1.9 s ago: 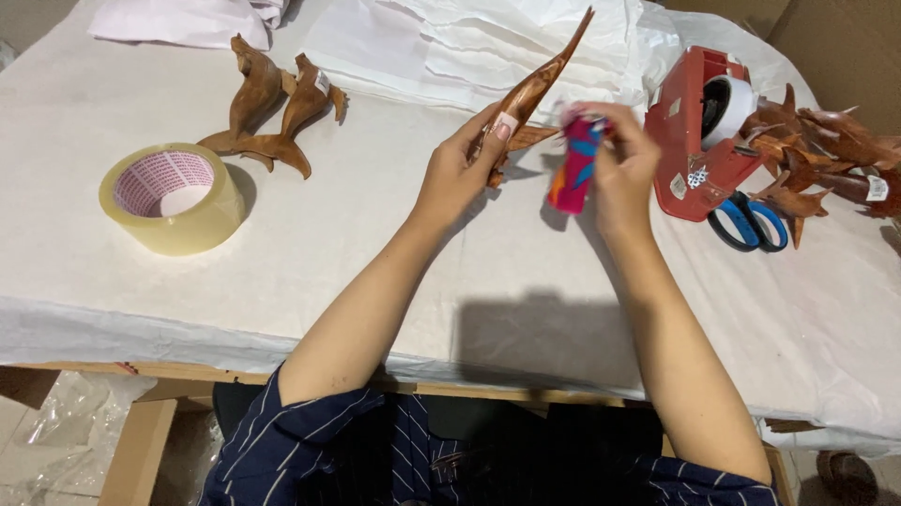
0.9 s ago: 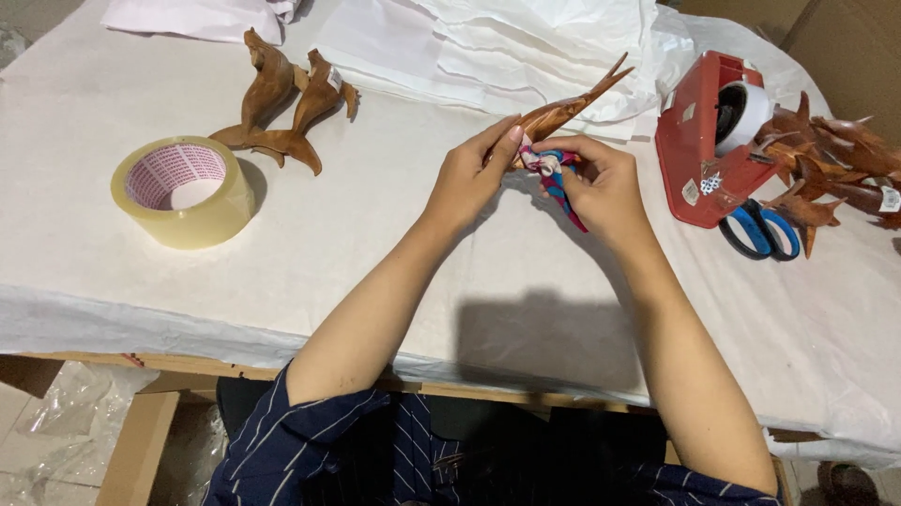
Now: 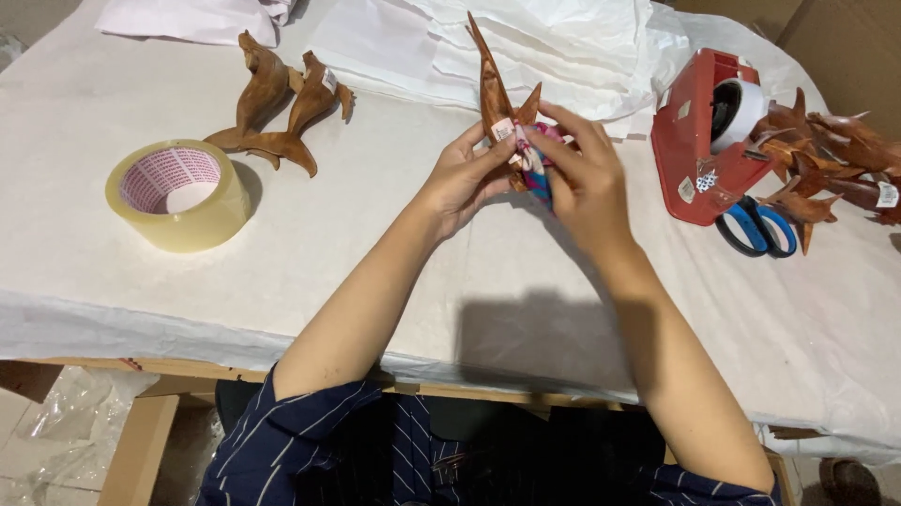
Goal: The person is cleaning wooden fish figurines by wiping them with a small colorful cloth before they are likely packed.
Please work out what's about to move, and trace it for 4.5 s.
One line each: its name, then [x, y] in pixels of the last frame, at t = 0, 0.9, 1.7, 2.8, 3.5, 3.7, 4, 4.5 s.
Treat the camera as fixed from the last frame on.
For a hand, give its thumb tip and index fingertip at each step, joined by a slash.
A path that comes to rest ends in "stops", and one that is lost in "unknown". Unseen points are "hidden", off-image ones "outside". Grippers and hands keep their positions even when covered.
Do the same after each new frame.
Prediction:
wooden shark figurine: [497, 110] [509, 110] [493, 103] [508, 100] [511, 119] [493, 114] [485, 118] [524, 143]
pink and blue patterned cloth: [535, 159] [533, 177] [518, 179] [533, 191] [547, 172] [531, 172] [506, 178] [552, 190]
left hand: [520, 133]/[514, 115] [527, 138]/[513, 110] [518, 128]/[495, 105] [518, 133]/[499, 97] [512, 144]/[504, 102] [495, 145]/[494, 96] [445, 91]/[492, 96] [525, 138]/[523, 117]
right hand: [545, 149]/[526, 129] [526, 160]/[524, 144] [534, 164]/[518, 134] [524, 160]/[518, 170] [552, 155]/[546, 125] [537, 167]/[522, 137] [505, 179]/[491, 152] [554, 152]/[550, 135]

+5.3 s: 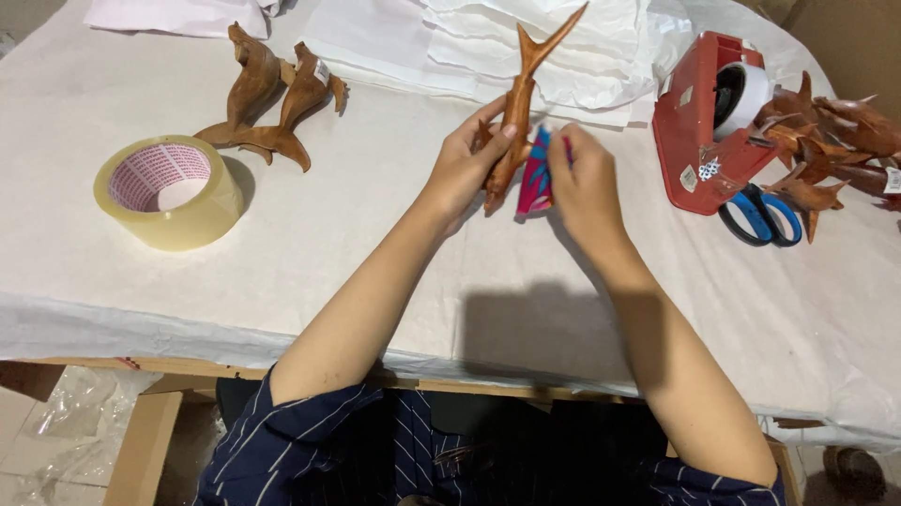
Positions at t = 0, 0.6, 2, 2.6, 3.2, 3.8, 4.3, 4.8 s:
wooden shark figurine: [514, 126] [478, 112] [471, 109] [466, 116] [474, 110] [487, 89] [488, 85] [503, 87]
pink and blue patterned cloth: [536, 174] [510, 185] [488, 198] [504, 196] [504, 194] [494, 197] [524, 181] [519, 192]
left hand: [522, 128]/[513, 99] [469, 102]/[473, 91] [466, 100]/[472, 94] [454, 96]/[473, 103] [477, 102]/[492, 112] [490, 109]/[466, 82] [485, 106]/[482, 78] [498, 111]/[497, 96]
right hand: [555, 136]/[551, 159] [508, 169]/[499, 145] [489, 178]/[476, 153] [501, 166]/[505, 151] [496, 173]/[505, 159] [513, 159]/[497, 144] [555, 139]/[549, 127] [522, 163]/[516, 156]

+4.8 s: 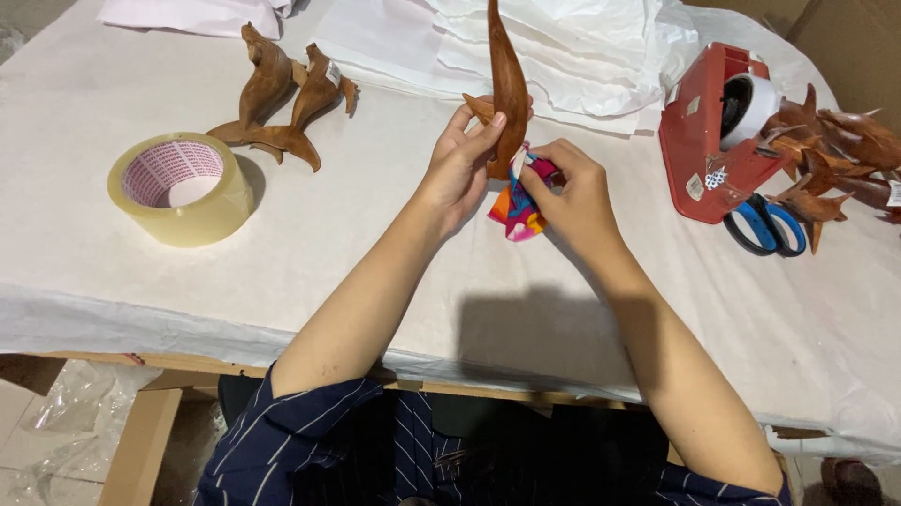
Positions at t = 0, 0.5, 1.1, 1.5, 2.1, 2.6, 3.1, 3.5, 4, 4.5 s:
wooden shark figurine: [508, 93] [519, 100] [543, 142] [542, 135] [565, 146] [553, 147] [544, 152] [557, 176] [551, 169] [467, 189]
pink and blue patterned cloth: [522, 197] [560, 153] [549, 176] [543, 180] [596, 147] [567, 171] [566, 158] [585, 151] [605, 139] [526, 180]
left hand: [503, 116]/[502, 102] [499, 111]/[511, 91] [528, 133]/[540, 123] [526, 136]/[528, 114] [546, 155]/[549, 117] [545, 144]/[541, 123] [532, 148]/[536, 132] [548, 156]/[545, 142] [527, 135]/[535, 137] [451, 231]/[458, 193]
right hand: [526, 168]/[520, 161] [585, 134]/[592, 97] [568, 138]/[569, 122] [559, 142]/[560, 117] [621, 116]/[634, 96] [564, 138]/[554, 142] [562, 140]/[565, 116] [609, 121]/[604, 116] [629, 125]/[636, 116] [543, 168]/[532, 155]

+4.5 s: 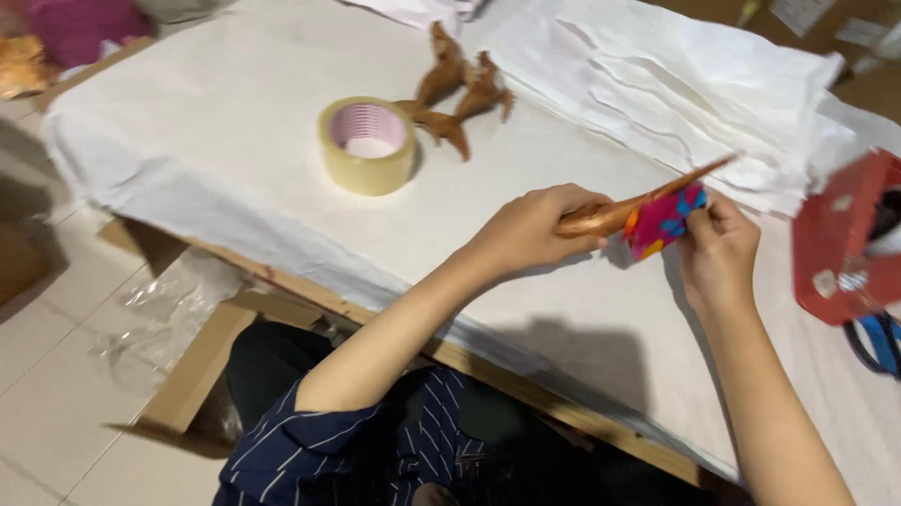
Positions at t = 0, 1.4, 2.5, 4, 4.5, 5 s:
wooden shark figurine: [626, 211] [325, 304] [142, 256] [199, 272] [539, 217] [657, 213]
pink and blue patterned cloth: [664, 221] [409, 250] [108, 289] [243, 278] [740, 231] [736, 227]
left hand: [600, 244]/[612, 212] [336, 342]/[304, 292] [112, 301]/[175, 273] [202, 310]/[198, 261] [514, 256]/[533, 195] [627, 225]/[631, 210]
right hand: [686, 214]/[680, 199] [408, 215]/[402, 207] [141, 279]/[80, 273] [228, 262]/[208, 245] [792, 179]/[768, 154] [774, 213]/[766, 209]

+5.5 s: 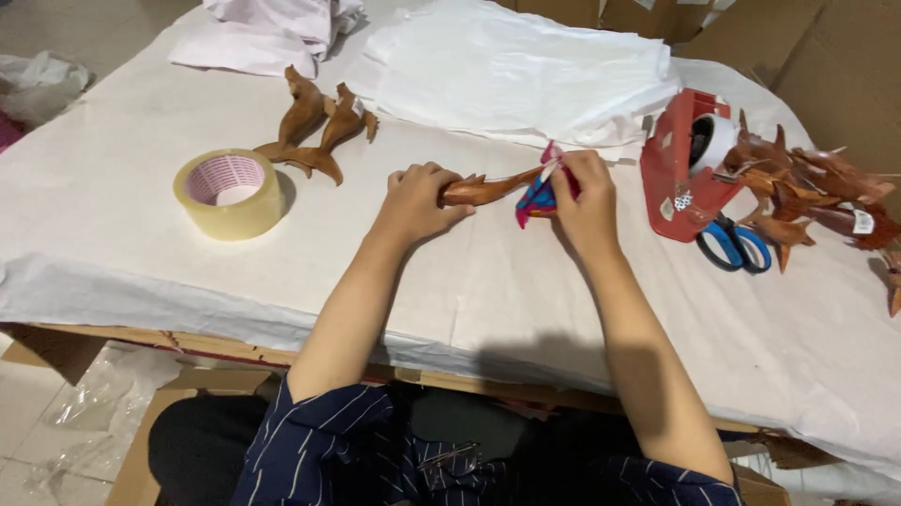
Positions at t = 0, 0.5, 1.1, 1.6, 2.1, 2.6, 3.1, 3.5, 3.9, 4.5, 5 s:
wooden shark figurine: [486, 190] [494, 199] [512, 209] [506, 202] [504, 204] [502, 196] [487, 189] [499, 191] [502, 200] [504, 198] [504, 184]
pink and blue patterned cloth: [539, 191] [523, 216] [568, 199] [532, 195] [535, 203] [548, 201] [599, 179] [550, 203] [553, 201] [576, 193] [581, 182]
left hand: [474, 215]/[460, 185] [478, 221]/[477, 190] [491, 223]/[504, 192] [492, 220]/[498, 190] [495, 215]/[499, 189] [483, 209]/[490, 182] [469, 204]/[474, 177] [481, 203]/[490, 181] [488, 206]/[482, 159] [487, 211]/[485, 179] [477, 200]/[487, 171]
right hand: [556, 170]/[556, 164] [523, 215]/[523, 189] [592, 170]/[590, 156] [524, 203]/[530, 180] [533, 212]/[536, 199] [554, 212]/[544, 187] [592, 179]/[595, 172] [540, 207]/[538, 183] [541, 206]/[541, 186] [560, 185]/[563, 181] [580, 186]/[591, 136]

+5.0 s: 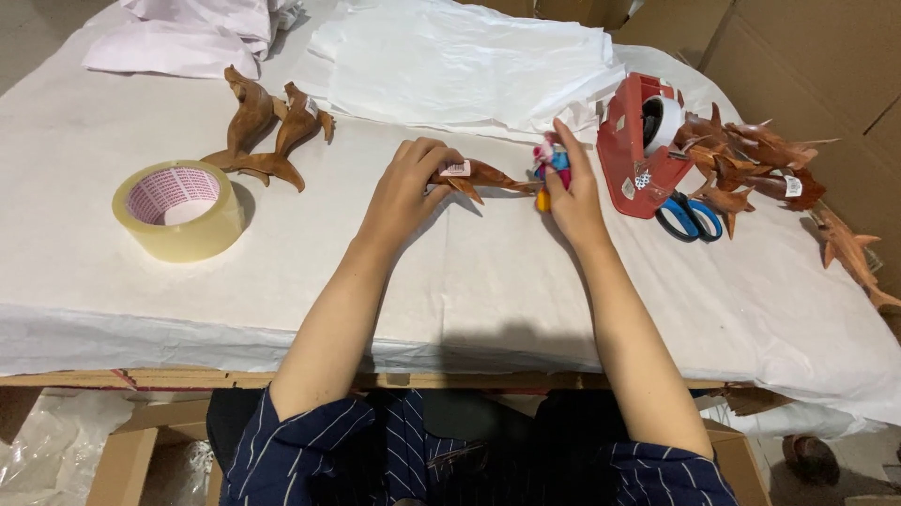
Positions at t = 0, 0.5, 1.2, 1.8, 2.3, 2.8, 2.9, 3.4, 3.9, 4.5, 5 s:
wooden shark figurine: [476, 174] [473, 179] [475, 164] [500, 183] [490, 185] [491, 178] [490, 178] [499, 183] [505, 184] [487, 173] [463, 171]
pink and blue patterned cloth: [550, 167] [521, 195] [542, 176] [510, 170] [503, 174] [526, 195] [527, 186] [553, 185] [567, 181] [592, 169] [480, 166]
left hand: [450, 193]/[458, 162] [447, 200]/[457, 165] [461, 175]/[449, 146] [502, 210]/[507, 189] [494, 211]/[487, 172] [482, 198]/[478, 169] [477, 198]/[474, 168] [481, 199]/[479, 166] [484, 199]/[485, 167] [469, 191]/[469, 161] [472, 193]/[471, 152]
right hand: [549, 171]/[557, 121] [507, 199]/[502, 184] [514, 178]/[527, 174] [517, 180]/[495, 158] [490, 202]/[505, 129] [493, 206]/[512, 180] [501, 196]/[521, 187] [548, 157]/[565, 200] [578, 137]/[579, 187] [602, 141]/[618, 136] [474, 187]/[472, 151]

